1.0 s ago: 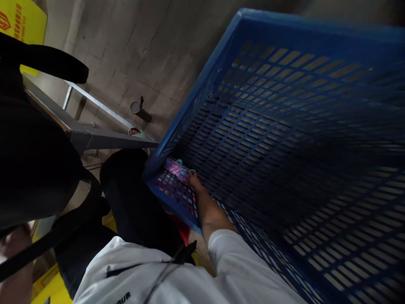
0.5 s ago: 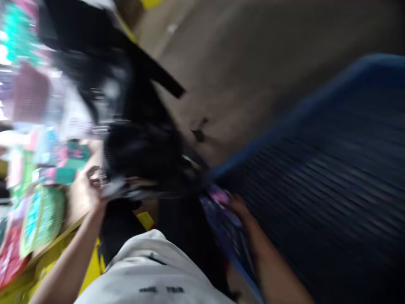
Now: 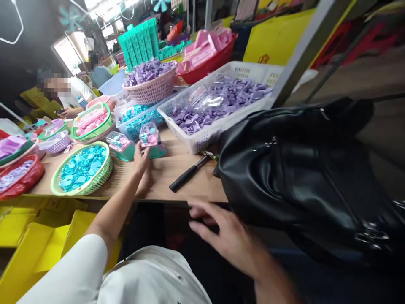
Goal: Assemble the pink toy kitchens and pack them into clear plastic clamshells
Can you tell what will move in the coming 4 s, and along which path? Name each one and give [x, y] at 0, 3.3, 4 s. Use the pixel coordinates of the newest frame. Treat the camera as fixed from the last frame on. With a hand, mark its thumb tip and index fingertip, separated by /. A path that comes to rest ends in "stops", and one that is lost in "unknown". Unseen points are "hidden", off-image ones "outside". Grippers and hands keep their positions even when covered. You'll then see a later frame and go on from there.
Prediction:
toy kitchen in clear clamshell: [151, 139] outside hidden
toy kitchen in clear clamshell: [120, 145] [342, 302] outside
left hand: [150, 149]/[144, 142] outside outside
right hand: [193, 217]/[188, 203] outside outside

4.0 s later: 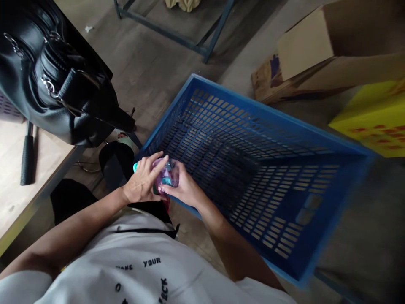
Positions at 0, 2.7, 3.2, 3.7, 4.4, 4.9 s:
left hand: [171, 199]/[167, 155] outside outside outside outside outside
right hand: [163, 184]/[169, 159] outside/[9, 239] outside [4, 220]/[2, 219] outside outside

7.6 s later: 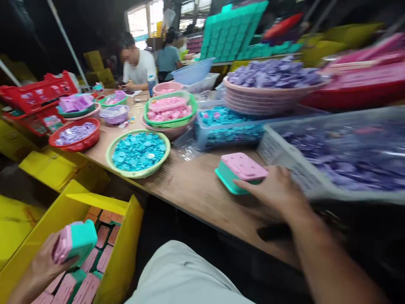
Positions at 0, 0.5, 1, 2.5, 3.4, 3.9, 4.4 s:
left hand: [76, 250]/[71, 231] [180, 173]/[203, 165] [202, 153]/[192, 163] outside/[99, 278] unknown
right hand: [235, 181]/[256, 174] [233, 184]/[226, 154] [223, 173]/[233, 152] [152, 234]/[137, 227] [107, 250]/[95, 216] [250, 182]/[262, 159] [307, 170]/[303, 149]

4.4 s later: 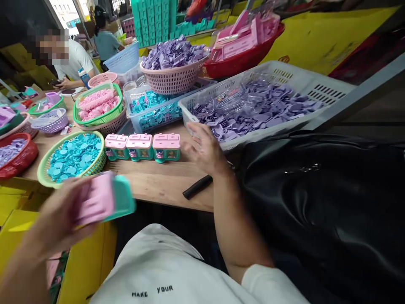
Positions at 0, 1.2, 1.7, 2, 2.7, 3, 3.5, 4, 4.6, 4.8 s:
left hand: [128, 196]/[127, 170] [93, 171]/[102, 161] [158, 153]/[156, 131] [162, 153]/[168, 137] [130, 152]/[125, 147] [131, 150]/[129, 142] [132, 152]/[129, 146] [132, 152]/[129, 144] [119, 150]/[115, 137] [94, 128]/[96, 128]
right hand: [180, 144]/[182, 127] [174, 163]/[171, 142] [192, 165]/[185, 144] [192, 165]/[186, 144] [146, 162]/[144, 144] [144, 162]/[142, 144] unknown

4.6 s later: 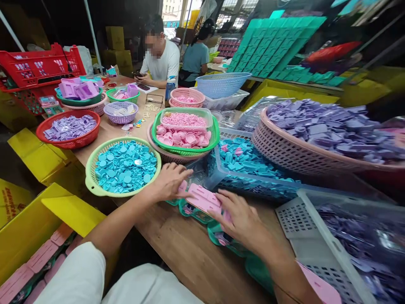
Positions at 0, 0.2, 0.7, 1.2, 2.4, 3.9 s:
left hand: [192, 194]/[192, 171] [174, 147]/[173, 145] [185, 133]/[181, 136] [176, 130]/[178, 131] [175, 124]/[177, 128] [173, 120]/[176, 122]
right hand: [213, 207]/[213, 194] [202, 155]/[198, 150] [193, 137]/[194, 134] [198, 117]/[193, 118] [188, 124]/[187, 127] [174, 121]/[183, 130]

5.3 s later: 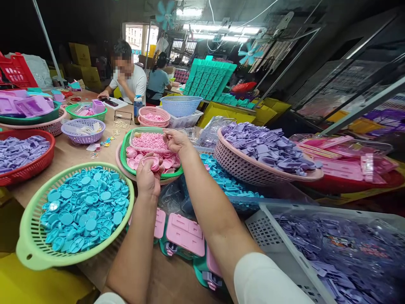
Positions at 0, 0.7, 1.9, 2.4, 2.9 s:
left hand: [155, 160]/[152, 154] [156, 157]/[151, 157] [160, 159]/[155, 157] [220, 260]/[211, 256] outside
right hand: [162, 132]/[164, 128] [168, 136]/[162, 133] [168, 127]/[178, 130] [242, 289]/[250, 298] outside

